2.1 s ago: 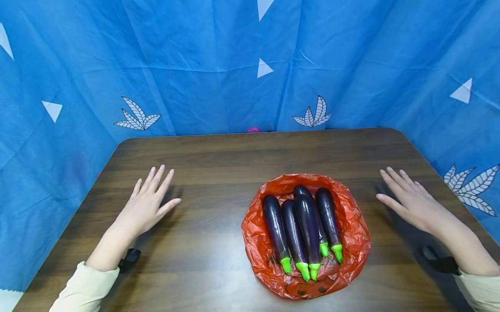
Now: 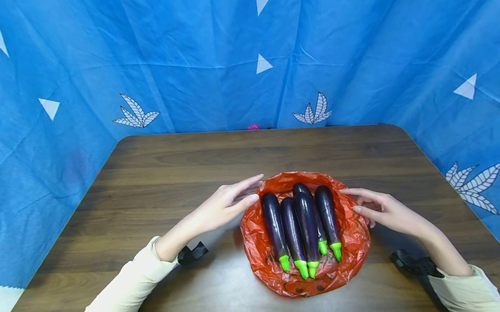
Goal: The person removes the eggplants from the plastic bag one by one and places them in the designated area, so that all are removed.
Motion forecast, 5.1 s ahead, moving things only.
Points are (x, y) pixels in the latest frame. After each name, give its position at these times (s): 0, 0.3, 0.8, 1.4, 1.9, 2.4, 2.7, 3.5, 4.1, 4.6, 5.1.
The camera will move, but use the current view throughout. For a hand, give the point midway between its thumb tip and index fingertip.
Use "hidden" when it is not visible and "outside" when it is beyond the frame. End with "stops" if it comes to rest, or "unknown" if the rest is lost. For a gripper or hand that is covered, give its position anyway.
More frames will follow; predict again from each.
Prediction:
purple eggplant with green stem: (308, 229) (308, 229) (307, 228) (311, 230) (314, 236) (316, 238) (319, 240) (323, 242) (325, 245) (324, 235) (315, 218)
left hand: (260, 189) (277, 192) (300, 200) (306, 204) (311, 206) (314, 207) (316, 211) (321, 216) (321, 219) (318, 210) (310, 193)

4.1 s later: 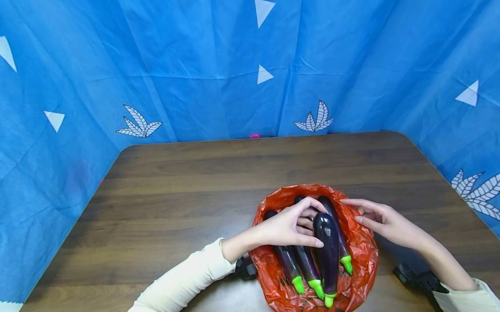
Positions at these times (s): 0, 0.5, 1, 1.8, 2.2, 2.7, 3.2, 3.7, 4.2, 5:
purple eggplant with green stem: (329, 255) (328, 245) (318, 228) (291, 196) (277, 179) (262, 167) (250, 166) (253, 172) (253, 178) (250, 180)
left hand: (324, 228) (321, 218) (312, 201) (281, 164) (265, 151) (249, 146) (240, 147) (244, 155) (247, 160) (244, 161)

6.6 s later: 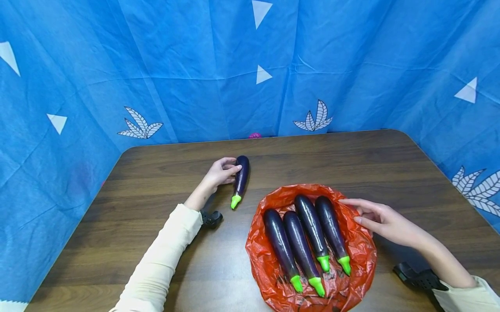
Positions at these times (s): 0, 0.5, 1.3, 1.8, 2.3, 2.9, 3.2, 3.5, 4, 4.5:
left hand: (237, 163) (236, 164) (231, 167) (226, 165) (244, 171) (275, 206) (275, 212) (275, 219) (275, 226) (273, 228)

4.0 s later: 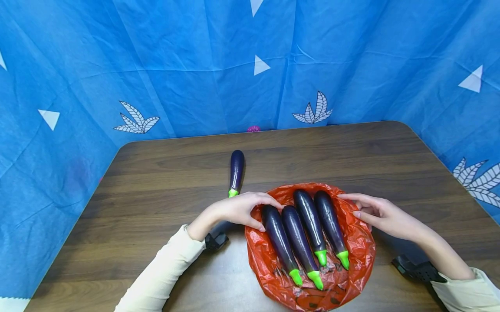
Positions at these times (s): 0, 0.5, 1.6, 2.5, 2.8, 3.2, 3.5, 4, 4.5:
purple eggplant with green stem: (280, 241) (282, 239) (272, 207) (233, 170) (224, 166) (219, 168) (218, 171) (219, 172) (220, 175)
left hand: (274, 221) (272, 223) (268, 186) (225, 144) (215, 141) (211, 144) (212, 147) (214, 150) (215, 154)

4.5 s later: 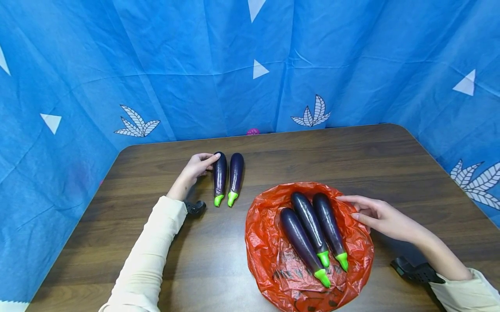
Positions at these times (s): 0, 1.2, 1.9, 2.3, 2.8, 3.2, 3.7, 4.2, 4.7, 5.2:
left hand: (215, 156) (215, 158) (212, 157) (205, 152) (218, 150) (250, 167) (292, 209) (292, 220) (290, 226) (289, 227)

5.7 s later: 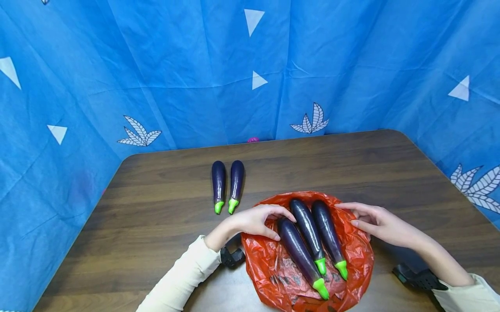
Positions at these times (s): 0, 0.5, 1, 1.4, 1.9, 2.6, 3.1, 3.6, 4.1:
purple eggplant with green stem: (301, 254) (302, 253) (304, 252) (304, 252) (304, 246) (298, 234) (296, 231) (289, 225) (281, 215)
left hand: (288, 232) (288, 232) (289, 231) (290, 229) (290, 222) (287, 212) (287, 207) (285, 201) (277, 189)

